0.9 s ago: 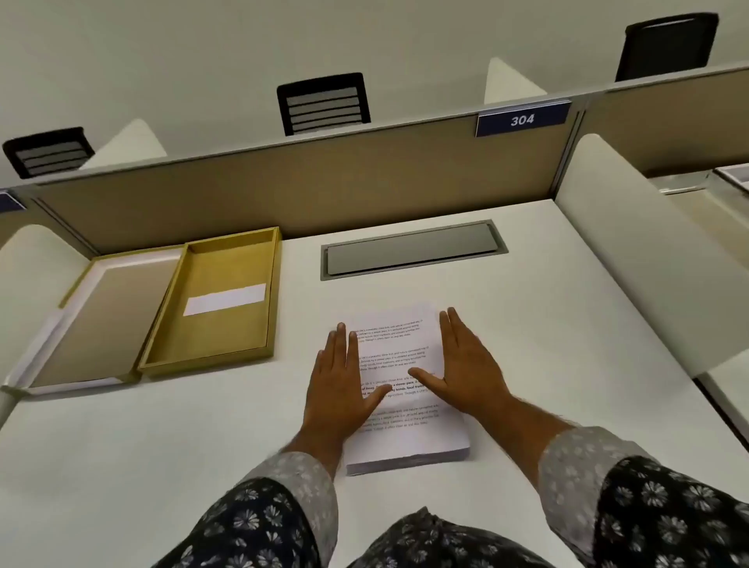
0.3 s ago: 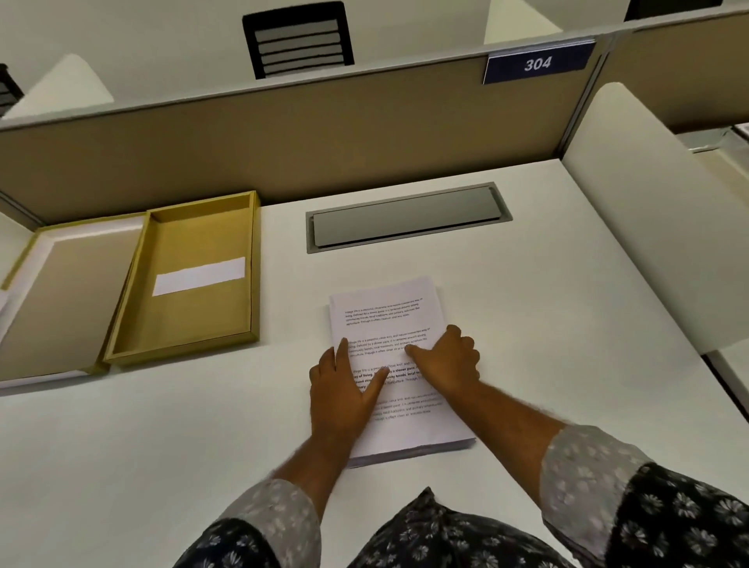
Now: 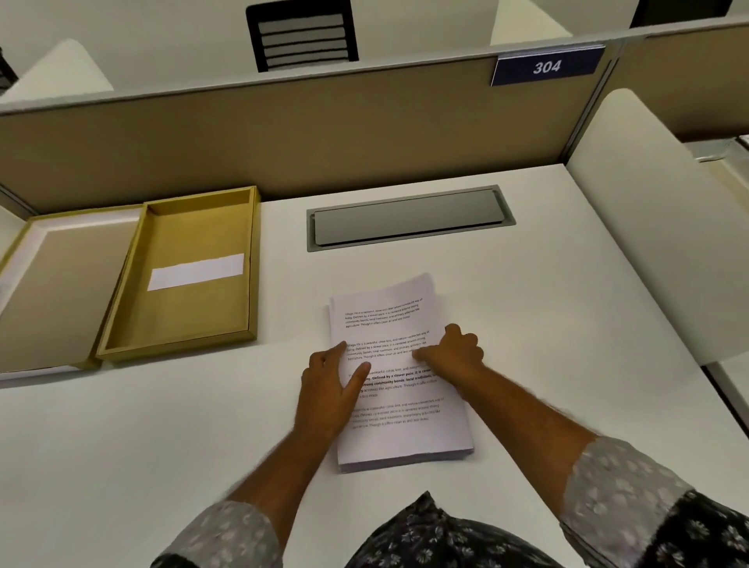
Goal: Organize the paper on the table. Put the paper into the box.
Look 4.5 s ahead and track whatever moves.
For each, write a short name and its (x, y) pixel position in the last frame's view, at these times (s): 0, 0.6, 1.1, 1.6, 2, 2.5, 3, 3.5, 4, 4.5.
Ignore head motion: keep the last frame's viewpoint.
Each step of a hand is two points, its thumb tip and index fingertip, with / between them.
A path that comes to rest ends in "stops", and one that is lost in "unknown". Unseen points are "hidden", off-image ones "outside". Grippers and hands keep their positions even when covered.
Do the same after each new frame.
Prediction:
stack of printed paper: (396, 372) (388, 372) (384, 355) (409, 358) (395, 340) (370, 311) (215, 289) (158, 271) stops
left hand: (366, 364)/(343, 344) (359, 370)/(331, 341) (339, 348)/(338, 331) (364, 372)/(357, 349) (378, 388)/(366, 365) (361, 390)/(348, 365) (196, 377)/(189, 336) (153, 321)/(158, 295) (156, 317)/(146, 286) (155, 313)/(144, 286)
right hand: (414, 353)/(441, 336) (422, 352)/(424, 327) (432, 344)/(433, 312) (460, 360)/(471, 319) (459, 374)/(443, 341) (438, 373)/(429, 343) (287, 368)/(282, 323) (218, 304)/(224, 287) (221, 303)/(241, 284) (217, 304)/(234, 292)

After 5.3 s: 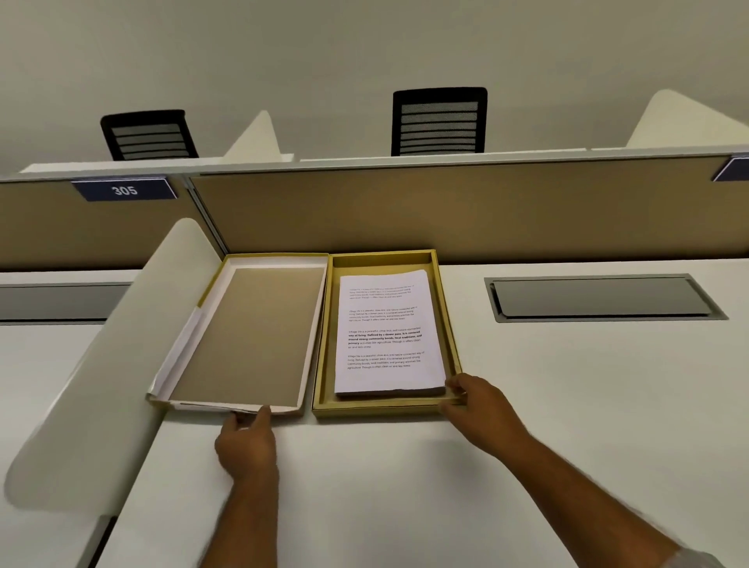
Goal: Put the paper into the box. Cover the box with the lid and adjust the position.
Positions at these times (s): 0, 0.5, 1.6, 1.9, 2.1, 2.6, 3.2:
yellow box base: (387, 334) (387, 334) (388, 357) (386, 341) stops
gold and white box lid: (248, 334) (254, 309) (385, 339) (384, 326) stops
left hand: (266, 408)/(252, 414) (297, 422)/(261, 405) (323, 429)/(315, 407) (327, 404)/(314, 381) (333, 367)/(317, 347) (339, 314)/(321, 300) (344, 329)/(321, 307)
right hand: (442, 403)/(447, 379) (432, 387)/(434, 373) (458, 407)/(464, 390) (453, 391)/(459, 374) (448, 379)/(456, 350) (431, 324)/(443, 300) (438, 333)/(449, 313)

